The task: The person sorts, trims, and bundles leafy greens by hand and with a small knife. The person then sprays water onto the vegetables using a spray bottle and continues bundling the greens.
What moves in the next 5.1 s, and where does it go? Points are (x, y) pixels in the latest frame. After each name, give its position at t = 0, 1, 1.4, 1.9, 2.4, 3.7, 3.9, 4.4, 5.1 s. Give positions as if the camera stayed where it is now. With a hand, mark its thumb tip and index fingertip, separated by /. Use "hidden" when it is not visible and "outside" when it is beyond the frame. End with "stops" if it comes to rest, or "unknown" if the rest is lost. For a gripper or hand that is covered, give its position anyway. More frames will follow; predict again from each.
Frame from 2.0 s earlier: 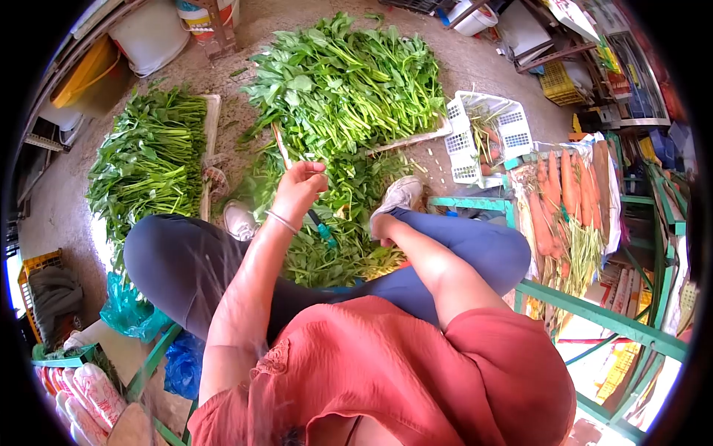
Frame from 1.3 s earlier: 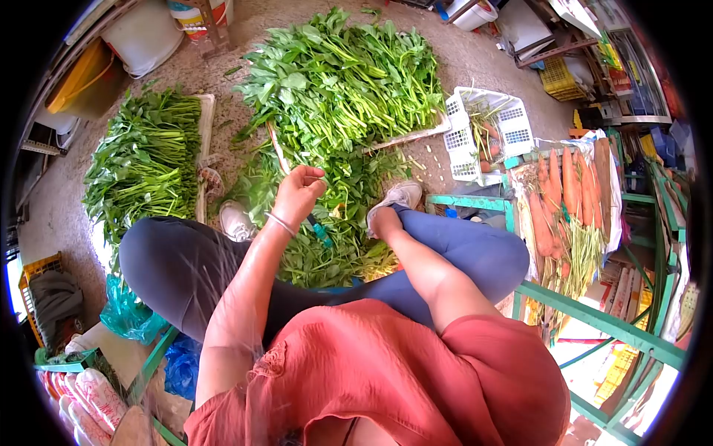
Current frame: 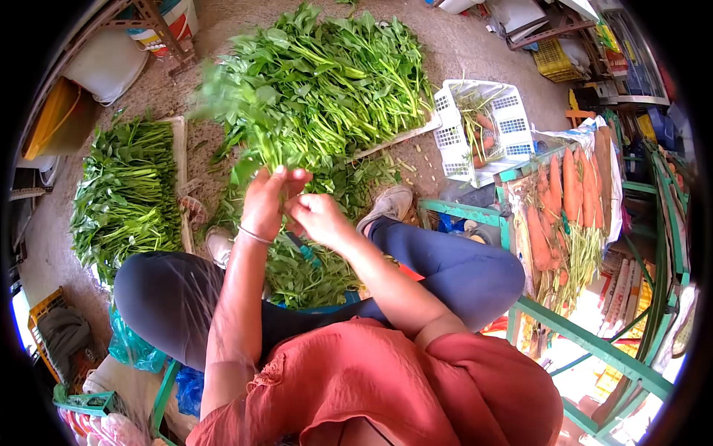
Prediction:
bunch of leafy greens: (258, 128) (242, 157) (230, 157) (222, 157) (225, 147) (240, 160) (244, 153) (253, 149) (240, 144)
left hand: (279, 168)/(288, 164) (264, 171)/(274, 168) (256, 174)/(264, 170) (256, 171)/(263, 168) (256, 172)/(260, 173) (270, 182)/(279, 184) (268, 184)/(278, 186) (279, 189)/(279, 182) (268, 169)/(279, 166)
right hand: (291, 193)/(290, 203) (386, 89)/(389, 91) (390, 92)/(394, 94) (313, 109)/(316, 108) (348, 68)/(356, 61) (316, 203)/(320, 198) (285, 225)/(289, 215) (277, 181)/(276, 181) (276, 148)/(280, 146)

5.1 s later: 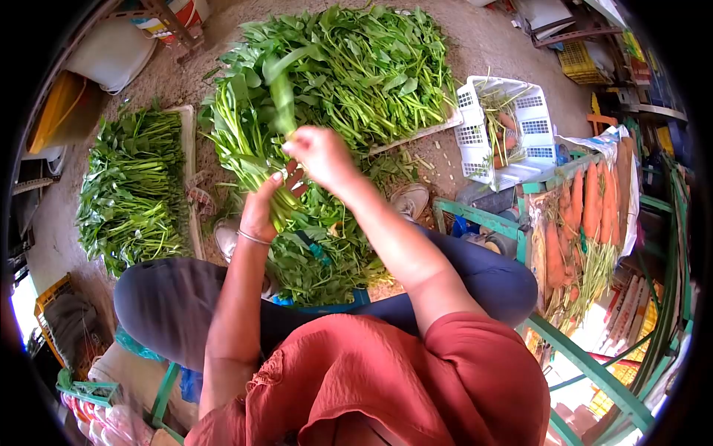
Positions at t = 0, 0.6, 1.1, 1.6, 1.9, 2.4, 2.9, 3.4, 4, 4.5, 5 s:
bunch of leafy greens: (247, 142) (248, 140) (250, 150) (257, 156) (245, 155) (246, 149) (226, 146) (224, 149) (234, 147) (236, 155) (243, 154)
loose clump of leafy greens: hidden hidden hidden hidden hidden hidden (393, 83) (378, 73) (387, 68) (381, 94) (381, 94)
left hand: (277, 169)/(289, 164) (275, 173)/(285, 175) (282, 178)/(297, 175) (286, 194)/(299, 189) (282, 193)/(288, 190) (279, 188)/(287, 175) (274, 188)/(281, 181) (271, 184)/(277, 176) (273, 182)/(283, 180) (278, 185)/(286, 182) (281, 182)/(289, 174)
right hand: (286, 146)/(290, 143) (381, 86)/(383, 83) (328, 99)/(331, 96) (282, 138)/(287, 138) (342, 81)/(352, 74) (346, 110)/(351, 105) (333, 120)/(365, 77) (349, 111)/(367, 101) (416, 83)/(407, 81) (398, 118)/(405, 118) (379, 139)/(395, 140)

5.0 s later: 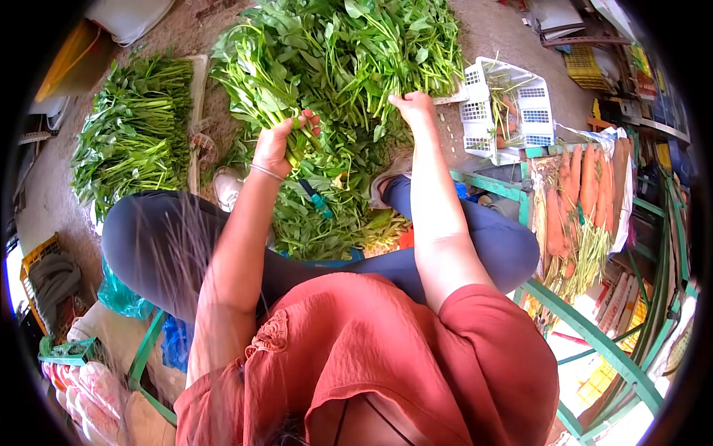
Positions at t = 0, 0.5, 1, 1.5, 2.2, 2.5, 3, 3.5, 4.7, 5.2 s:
bunch of leafy greens: (264, 87) (296, 63) (295, 72) (295, 71) (295, 80) (293, 78) (288, 82) (292, 71) stops
left hand: (299, 116)/(306, 112) (329, 96)/(341, 97) (334, 111)/(342, 113) (331, 114)/(334, 112) (326, 121)/(336, 112) (326, 119)/(334, 112) (319, 118)/(329, 107) (326, 124)/(329, 111) (321, 112)/(331, 106) (325, 111)/(338, 109)
right hand: (392, 96)/(407, 101) (376, 102)/(381, 99) (364, 111)/(371, 114) (387, 99)/(406, 101) (346, 123)/(351, 117) (354, 117)/(354, 125) (370, 142)/(370, 148) (317, 97)/(321, 88) (406, 88)/(405, 88) (403, 103)/(406, 101)

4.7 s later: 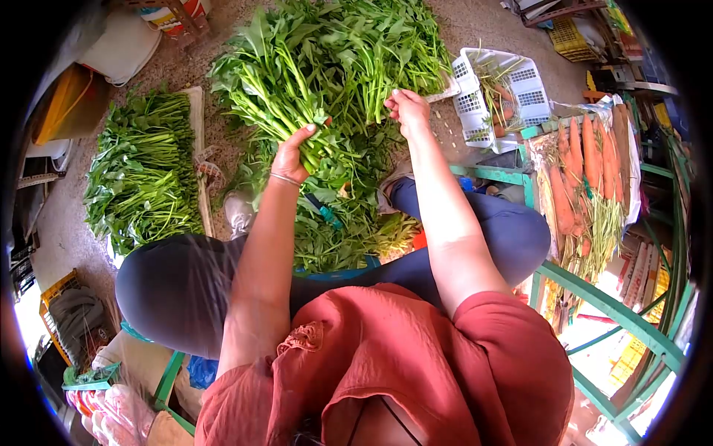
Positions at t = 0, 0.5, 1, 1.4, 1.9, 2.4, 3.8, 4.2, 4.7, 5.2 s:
bunch of leafy greens: (273, 95) (277, 94) (275, 94) (273, 93) (276, 100) (280, 96) (275, 100) (326, 78) (300, 95) (264, 159)
left hand: (313, 126)/(323, 119) (318, 125)/(330, 122) (318, 124)/(328, 121) (317, 123)/(326, 119) (320, 132)/(324, 126) (312, 135)/(314, 124) (323, 155)/(326, 139) (340, 171)/(324, 139) (344, 190)/(341, 152) (280, 160)/(292, 146)
right hand: (393, 90)/(393, 91) (392, 105)/(396, 103) (373, 106)/(391, 108) (385, 96)/(391, 93) (341, 98)/(344, 108) (326, 118)/(332, 115) (344, 128)/(335, 131) (327, 118)/(328, 111) (311, 142)/(314, 126) (335, 193)/(348, 201)

